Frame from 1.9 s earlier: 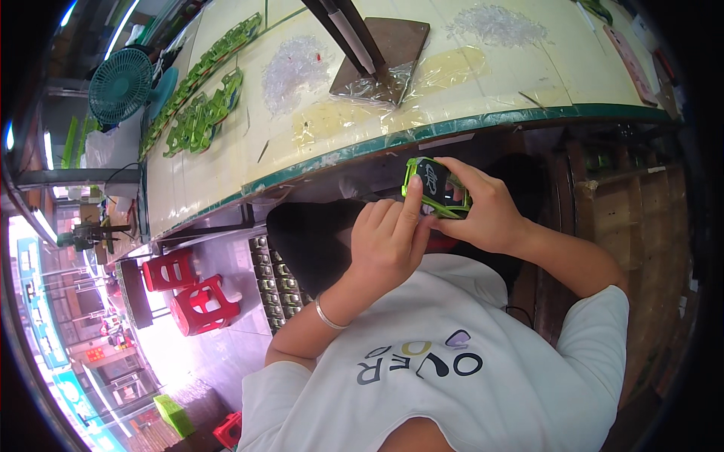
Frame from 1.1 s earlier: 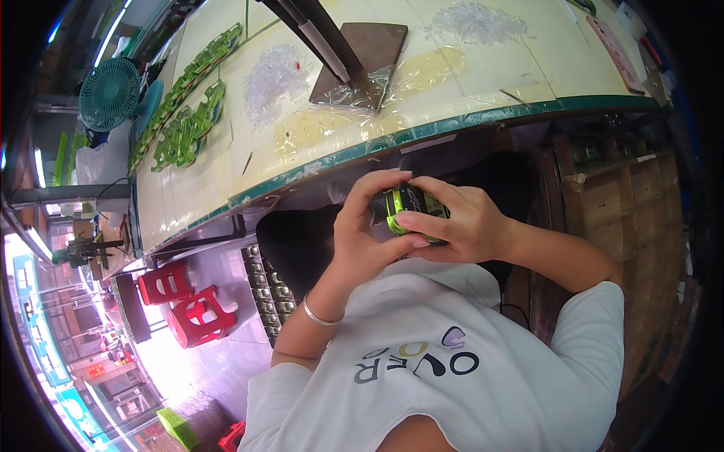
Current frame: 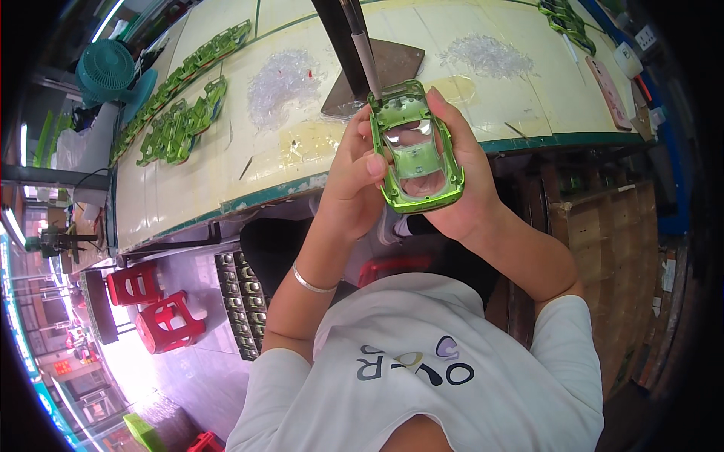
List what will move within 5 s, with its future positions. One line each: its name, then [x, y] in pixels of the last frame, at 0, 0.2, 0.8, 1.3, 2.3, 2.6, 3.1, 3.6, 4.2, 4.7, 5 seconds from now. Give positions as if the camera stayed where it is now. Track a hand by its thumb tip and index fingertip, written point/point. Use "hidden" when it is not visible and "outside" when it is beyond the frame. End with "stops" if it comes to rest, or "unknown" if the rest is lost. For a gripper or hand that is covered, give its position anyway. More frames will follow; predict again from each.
green toy car shell: [414, 149] [417, 147] [424, 146] [421, 148] [433, 126] [433, 125] [431, 151] [540, 29] [514, 5] stops
green toy car shell: [210, 104] [210, 104] [210, 104] [210, 104] [210, 104] [210, 104] [210, 104] [210, 104] [216, 94] [337, 181] [401, 219]
left hand: [380, 156]/[381, 107] [381, 154]/[382, 104] [392, 144]/[396, 104] [394, 155]/[385, 109] [425, 245]/[361, 115] [419, 251]/[362, 116] [398, 213]/[365, 139] [248, 164]/[243, 159] [235, 100]/[219, 96] [331, 199]/[334, 195] [311, 120]/[312, 116]
right hand: [432, 94]/[398, 107] [438, 89]/[394, 108] [456, 86]/[395, 110] [449, 102]/[399, 112] [448, 83]/[402, 119] [448, 83]/[397, 118] [446, 112]/[405, 140] [541, 43]/[542, 29] [525, 69]/[521, 48] [371, 246]/[355, 188] [407, 245]/[384, 200]

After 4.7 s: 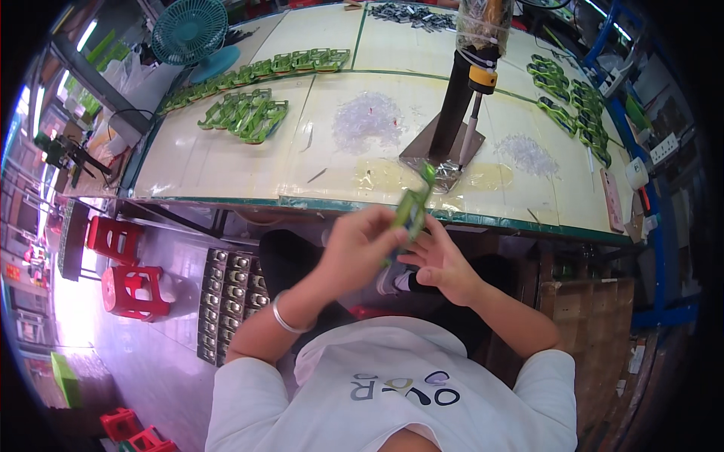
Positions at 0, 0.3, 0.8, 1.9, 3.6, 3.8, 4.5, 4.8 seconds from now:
green toy car shell: [411, 212] [444, 258] [476, 270] [489, 262] [442, 298] [445, 300] [486, 283] [493, 282]
left hand: [398, 225]/[399, 224] [390, 160]/[390, 157] [370, 148]/[362, 145] [460, 283]/[470, 257] [406, 266]/[424, 273] [408, 267]/[426, 273] [455, 267]/[466, 270] [463, 276]/[472, 276]
right hand: [419, 270]/[412, 225] [443, 278]/[426, 243] [463, 298]/[452, 255] [459, 292]/[479, 245] [557, 176]/[556, 173] [564, 178]/[562, 172] [514, 265]/[506, 256] [505, 270]/[500, 261]

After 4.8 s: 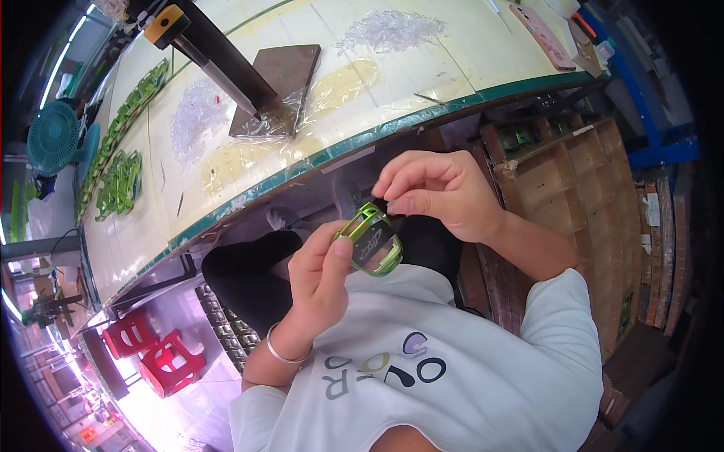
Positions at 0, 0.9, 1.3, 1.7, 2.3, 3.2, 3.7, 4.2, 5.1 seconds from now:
green toy car shell: [371, 240] [368, 229] [353, 216] [344, 244] [255, 171] [200, 180] [213, 178] [193, 179] [174, 188]
left hand: [342, 239]/[364, 226] [323, 230]/[345, 212] [336, 242]/[348, 202] [370, 284]/[343, 204] [286, 190]/[284, 127] [276, 158]/[282, 113] [304, 167]/[281, 114] [329, 226]/[263, 135] [339, 238]/[252, 135]
right hand: [397, 203]/[383, 194] [374, 259]/[361, 197] [367, 255]/[344, 230] [379, 270]/[350, 258] [332, 103]/[284, 125] [335, 75]/[271, 115] [351, 77]/[285, 127] [334, 76]/[279, 119] [333, 71]/[271, 127]

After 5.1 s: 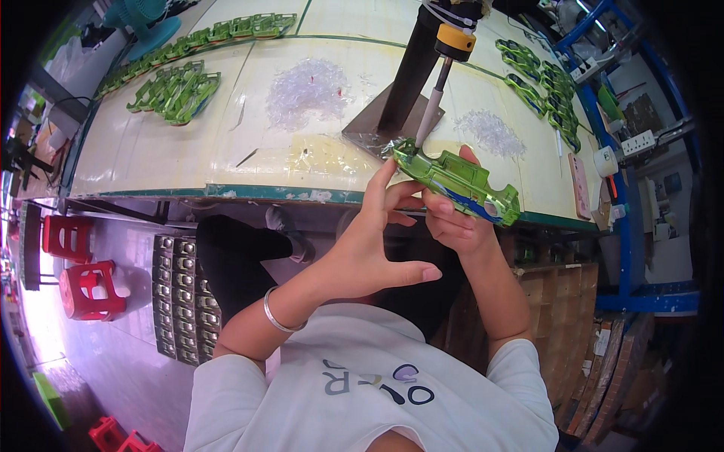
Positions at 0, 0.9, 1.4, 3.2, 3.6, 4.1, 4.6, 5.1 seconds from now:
green toy car shell: [455, 183] [541, 156] [523, 95] [539, 95] stops
green toy car shell: [200, 98] [200, 98] [200, 98] [409, 257] [387, 254] [381, 250] [382, 257] [380, 258]
left hand: [434, 274]/[395, 154] [286, 180]/[280, 162] [269, 160]/[263, 157] [308, 122]/[315, 118] [296, 150]/[296, 143] [304, 158]/[300, 154] [402, 273]/[409, 249] [394, 274]/[407, 256]
right hand: [467, 149]/[415, 160] [542, 150]/[526, 141] [516, 107]/[519, 93] [410, 286]/[408, 239] [408, 287]/[412, 239] [408, 288]/[419, 237] [410, 288]/[423, 241] [410, 287]/[424, 240]

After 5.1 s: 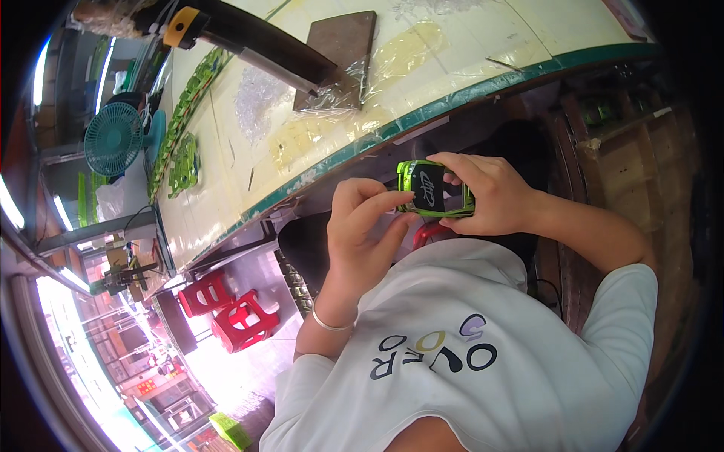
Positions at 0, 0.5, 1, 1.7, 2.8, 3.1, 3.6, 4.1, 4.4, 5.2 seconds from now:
green toy car shell: [434, 189] [447, 179] [446, 189] [440, 215] [415, 238] [419, 236] [426, 229] [430, 221] [427, 201] [432, 134]
left hand: [411, 218]/[407, 195] [425, 210]/[416, 175] [393, 191]/[428, 182] [391, 195]/[423, 199] [373, 241]/[401, 251] [376, 254]/[401, 257] [381, 249]/[403, 245] [362, 241]/[400, 230] [352, 230]/[393, 209] [359, 190]/[363, 100]
right hand: [452, 220]/[436, 162] [455, 218]/[445, 158] [445, 227]/[440, 165] outside [413, 194]/[399, 191] [398, 231]/[384, 220] [415, 230]/[393, 213] [416, 261]/[383, 203] [409, 251]/[375, 225] [406, 91]/[350, 115]

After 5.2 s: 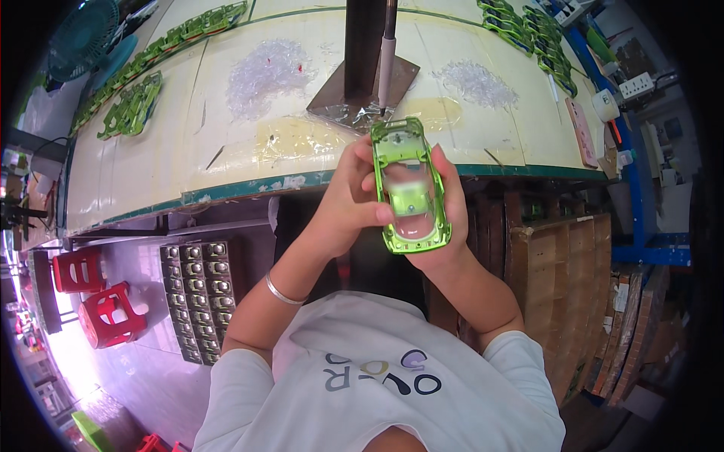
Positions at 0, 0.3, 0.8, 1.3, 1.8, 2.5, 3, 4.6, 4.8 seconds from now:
green toy car shell: [409, 186] [409, 167] [420, 168] [432, 151] [427, 154] [424, 150] [424, 148] [521, 55] [521, 55]
green toy car shell: [147, 103] [147, 103] [147, 103] [147, 103] [147, 103] [147, 103] [147, 103] [177, 113] [226, 165]
left hand: [402, 215]/[384, 135] [399, 188]/[383, 123] [401, 177]/[385, 120] [431, 145]/[397, 116] [439, 170]/[387, 114] [430, 246]/[356, 127] [433, 254]/[358, 125] [181, 140]/[179, 139] [232, 192]/[234, 187]
right hand: [442, 149]/[382, 144] [447, 129]/[374, 123] [465, 128]/[380, 119] [479, 125]/[419, 116] [462, 124]/[410, 120] [447, 112]/[393, 128] [449, 111]/[398, 128] [448, 202]/[441, 184] [356, 255]/[354, 191]

